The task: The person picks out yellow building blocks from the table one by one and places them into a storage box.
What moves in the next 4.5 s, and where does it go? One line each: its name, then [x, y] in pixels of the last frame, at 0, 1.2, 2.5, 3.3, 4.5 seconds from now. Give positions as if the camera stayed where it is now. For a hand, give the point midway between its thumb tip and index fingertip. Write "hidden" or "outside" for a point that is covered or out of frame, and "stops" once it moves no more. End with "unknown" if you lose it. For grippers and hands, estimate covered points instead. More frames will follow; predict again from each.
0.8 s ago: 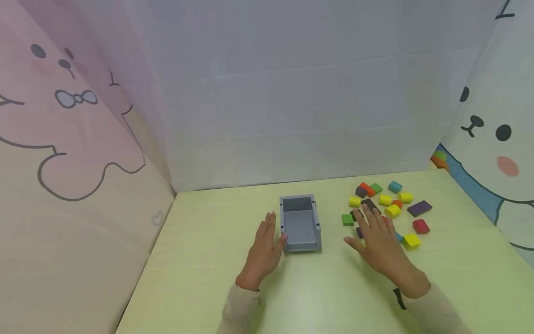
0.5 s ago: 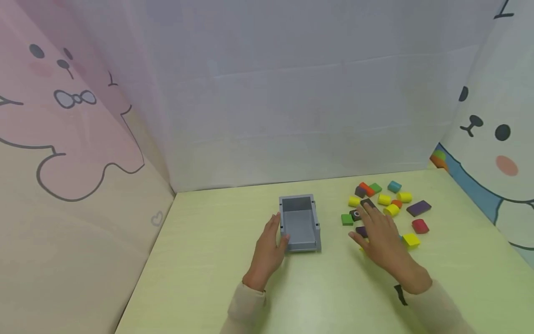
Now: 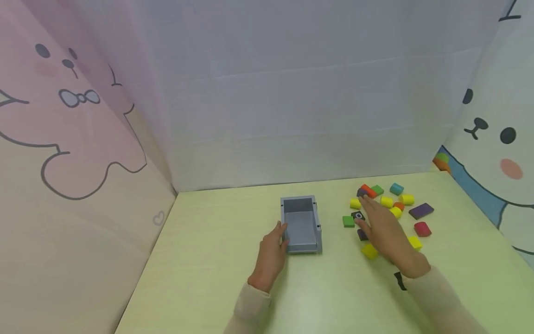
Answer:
yellow cylinder block: [355, 203] [353, 203] [337, 201] [304, 213] [293, 232]
right hand: [357, 211] [351, 202] [334, 202] [303, 215] [291, 232]

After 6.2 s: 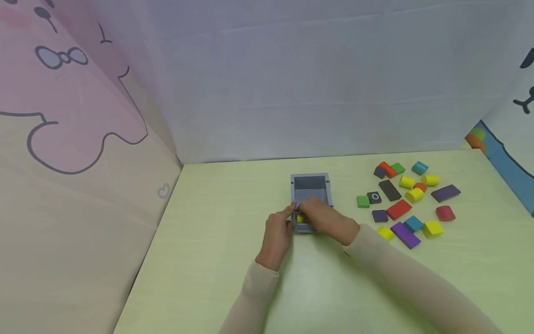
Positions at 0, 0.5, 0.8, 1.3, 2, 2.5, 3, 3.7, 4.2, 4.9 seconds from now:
yellow cylinder block: [385, 234] [385, 234] [385, 234] [385, 234] [385, 234] [383, 234] [383, 234] [378, 232] [372, 225] [353, 211]
right hand: [299, 217] [318, 206] [338, 202] [358, 210] [374, 227] [378, 235] [377, 239] [374, 236] [367, 228] [349, 214]

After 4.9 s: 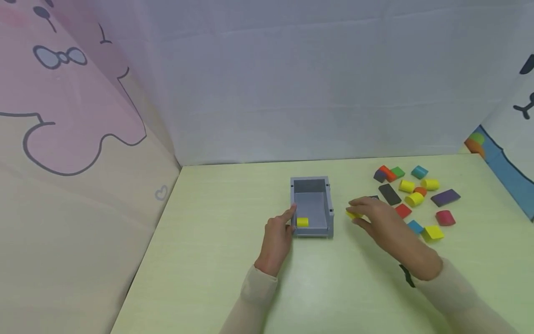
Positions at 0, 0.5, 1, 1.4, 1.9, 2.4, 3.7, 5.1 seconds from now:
yellow cylinder block: [353, 214] [339, 210] [323, 209] [317, 213] [314, 217] [314, 220] hidden [313, 221]
right hand: [349, 218] [336, 214] [321, 214] [313, 218] [311, 221] [313, 220] [309, 218] [310, 214]

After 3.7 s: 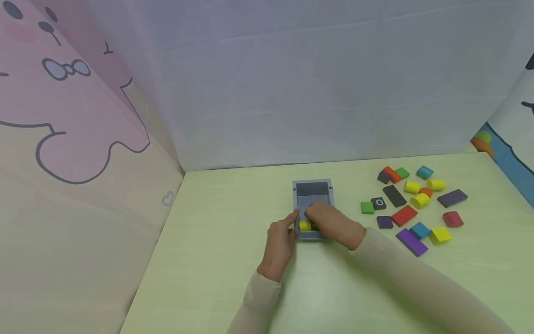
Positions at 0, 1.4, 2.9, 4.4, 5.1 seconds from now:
right hand: [312, 222] [313, 218] [350, 194] [401, 177] [403, 181]

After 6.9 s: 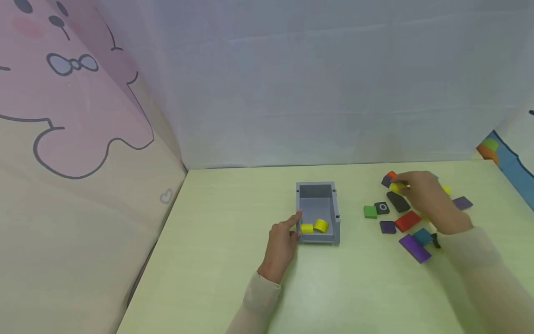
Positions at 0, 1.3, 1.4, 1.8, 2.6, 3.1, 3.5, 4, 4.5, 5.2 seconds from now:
yellow cylinder block: [396, 186] [352, 194] [350, 193] [335, 197] [309, 209] [306, 217] stops
right hand: [395, 189] [350, 196] [348, 196] [334, 199] [308, 210] [303, 216] [301, 220] [301, 221] [301, 221] [314, 208]

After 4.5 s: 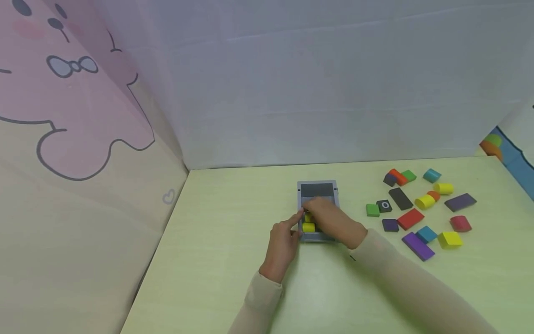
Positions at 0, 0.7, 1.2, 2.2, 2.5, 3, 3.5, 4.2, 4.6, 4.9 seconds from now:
right hand: [305, 216] [318, 203] [338, 195] [393, 193] [406, 193] [420, 195] [426, 202] [424, 207] stops

